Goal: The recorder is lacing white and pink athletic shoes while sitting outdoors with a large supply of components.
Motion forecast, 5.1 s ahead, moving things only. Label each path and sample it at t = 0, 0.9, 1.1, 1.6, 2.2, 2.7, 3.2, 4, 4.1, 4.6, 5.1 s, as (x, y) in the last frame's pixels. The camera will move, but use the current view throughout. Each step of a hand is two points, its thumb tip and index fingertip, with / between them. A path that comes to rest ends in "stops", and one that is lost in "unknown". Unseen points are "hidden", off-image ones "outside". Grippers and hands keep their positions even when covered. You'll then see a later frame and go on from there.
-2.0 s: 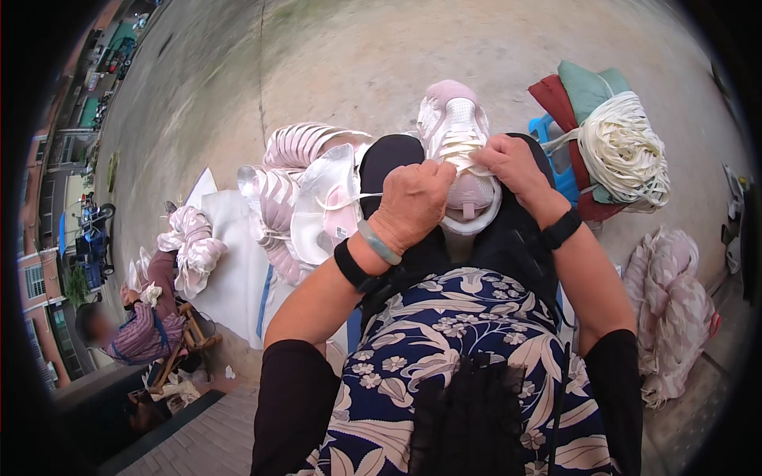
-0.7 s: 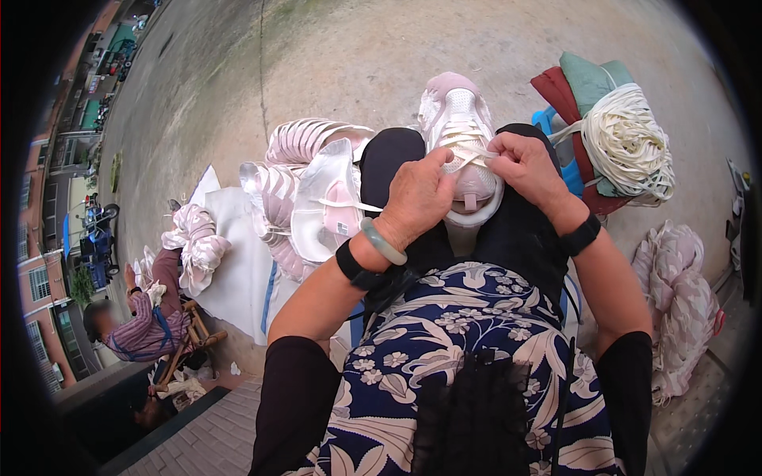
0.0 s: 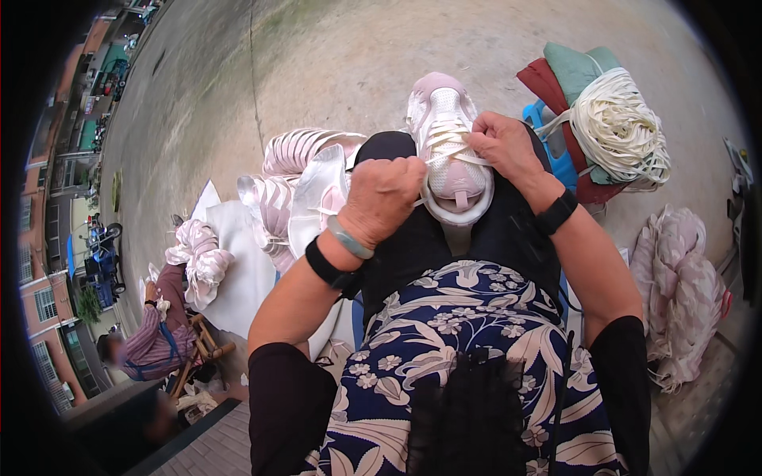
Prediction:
white flat shoelace: (449, 145) (452, 133) (458, 131) (475, 140) (449, 141) (436, 150) (431, 156) (461, 137) (461, 137) (455, 134) (456, 135)
left hand: (409, 173)/(410, 177) (386, 163)/(387, 157) (404, 152)/(404, 143) (499, 167)/(509, 162) (308, 75)/(325, 55) (115, 178)/(114, 169) (149, 149)/(152, 136) (438, 167)/(436, 163) (437, 165)/(433, 162) (446, 163)/(445, 158) (447, 156)/(448, 150)
right hand: (469, 137)/(475, 139) (476, 86)/(457, 90) (603, 76)/(570, 60) unknown

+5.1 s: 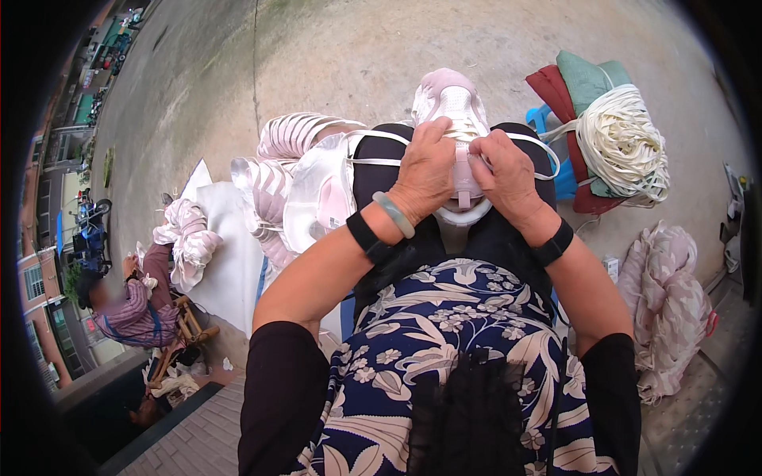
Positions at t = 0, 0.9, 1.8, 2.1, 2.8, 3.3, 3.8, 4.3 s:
white flat shoelace: (463, 134) (472, 144) (472, 145) (472, 146) (513, 157) (474, 147) (472, 142) (454, 139)
left hand: (453, 155)/(453, 149) (450, 163)/(441, 158) (448, 161)/(432, 149) (437, 159)/(427, 146) (498, 168)/(498, 156) (554, 184)/(554, 182) (597, 261)/(606, 259) (436, 170)/(438, 159)
right hand: (478, 161)/(477, 153) (549, 167)/(553, 165) (597, 188)/(597, 187) (616, 177)/(616, 173) (579, 86)/(571, 83) (659, 91)/(653, 83) (633, 69)/(623, 59) (486, 172)/(481, 165)

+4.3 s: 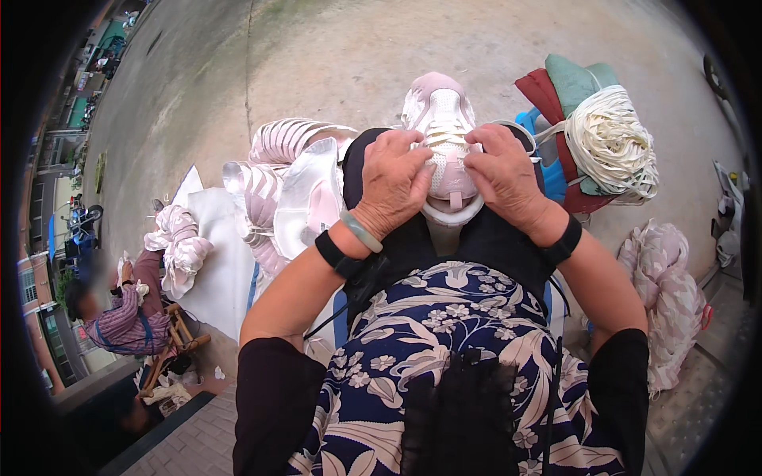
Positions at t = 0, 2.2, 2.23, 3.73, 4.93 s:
left hand: (428, 169)/(430, 158) (425, 163)/(439, 150) (425, 163)/(439, 150) (358, 148)/(356, 147) (412, 159)/(409, 161)
right hand: (477, 171)/(472, 163) (468, 161)/(468, 154) (469, 162)/(469, 154) (508, 138)/(506, 129) (482, 124)/(485, 120)

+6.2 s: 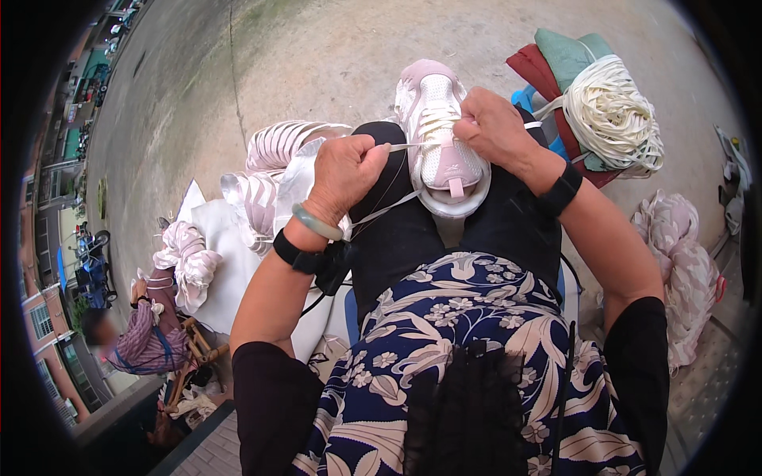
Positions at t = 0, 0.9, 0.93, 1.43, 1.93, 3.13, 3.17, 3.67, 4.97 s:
left hand: (383, 147)/(363, 163) (309, 173)/(305, 195) (306, 175)/(301, 197) (309, 196)/(307, 183) (282, 197)/(279, 188) (401, 152)/(403, 173) (406, 148)/(407, 169) (391, 135)/(379, 149) (404, 138)/(406, 145)
right hand: (461, 125)/(468, 124) (499, 136)/(513, 144) (501, 138)/(515, 146) (516, 148)/(513, 140) (539, 123)/(534, 119) (498, 163)/(492, 167) (492, 160)/(488, 166) (492, 127)/(490, 132) (471, 141)/(481, 142)

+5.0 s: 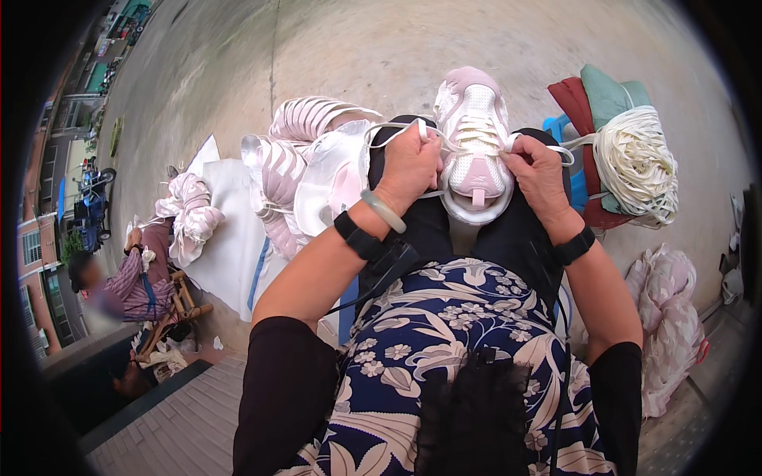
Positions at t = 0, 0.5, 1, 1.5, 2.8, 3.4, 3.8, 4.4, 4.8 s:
white flat shoelace: (475, 140) (478, 140) (474, 130) (476, 131) (478, 150) (500, 148) (504, 155) (472, 149) (477, 153)
left hand: (440, 138)/(440, 146) (439, 136)/(441, 141) (454, 136)/(447, 140) (455, 142)/(445, 144) (440, 140)/(446, 141) (486, 160)/(486, 155) (492, 161)/(492, 155) (281, 180)/(280, 179) (356, 174)/(357, 155)
right hand: (502, 156)/(512, 159) (510, 155)/(520, 159) (468, 165)/(471, 164) (466, 160)/(470, 158) (606, 260)/(607, 258) (498, 182)/(505, 154) (507, 178)/(506, 158) (506, 181)/(508, 156) (508, 171)/(514, 156)

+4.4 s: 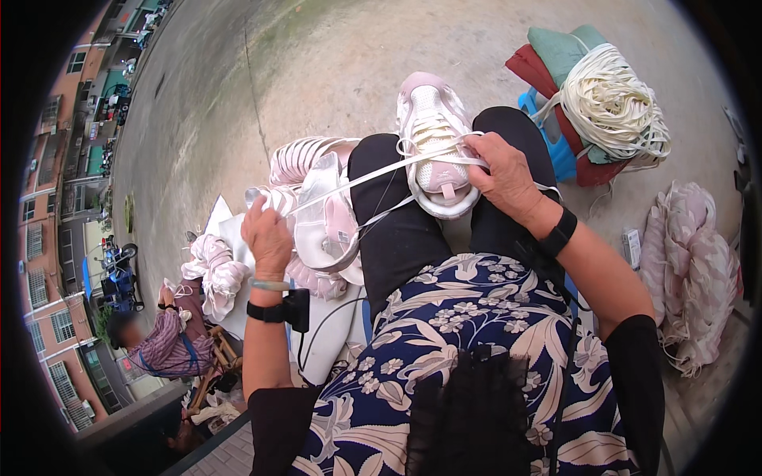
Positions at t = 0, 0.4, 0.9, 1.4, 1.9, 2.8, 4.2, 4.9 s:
left hand: (280, 219)/(279, 218) (340, 198)/(336, 181) (399, 173)/(395, 167) (395, 193)/(390, 188) (318, 212)/(315, 213) (395, 184)/(399, 197) (383, 171)/(389, 172) (407, 167)/(409, 175)
right hand: (474, 166)/(469, 141) (475, 156)/(479, 140) (473, 131)/(473, 147) (506, 177)/(503, 159) (603, 172)/(597, 161) (497, 170)/(496, 174) (481, 148)/(479, 148) (481, 159)/(495, 171)

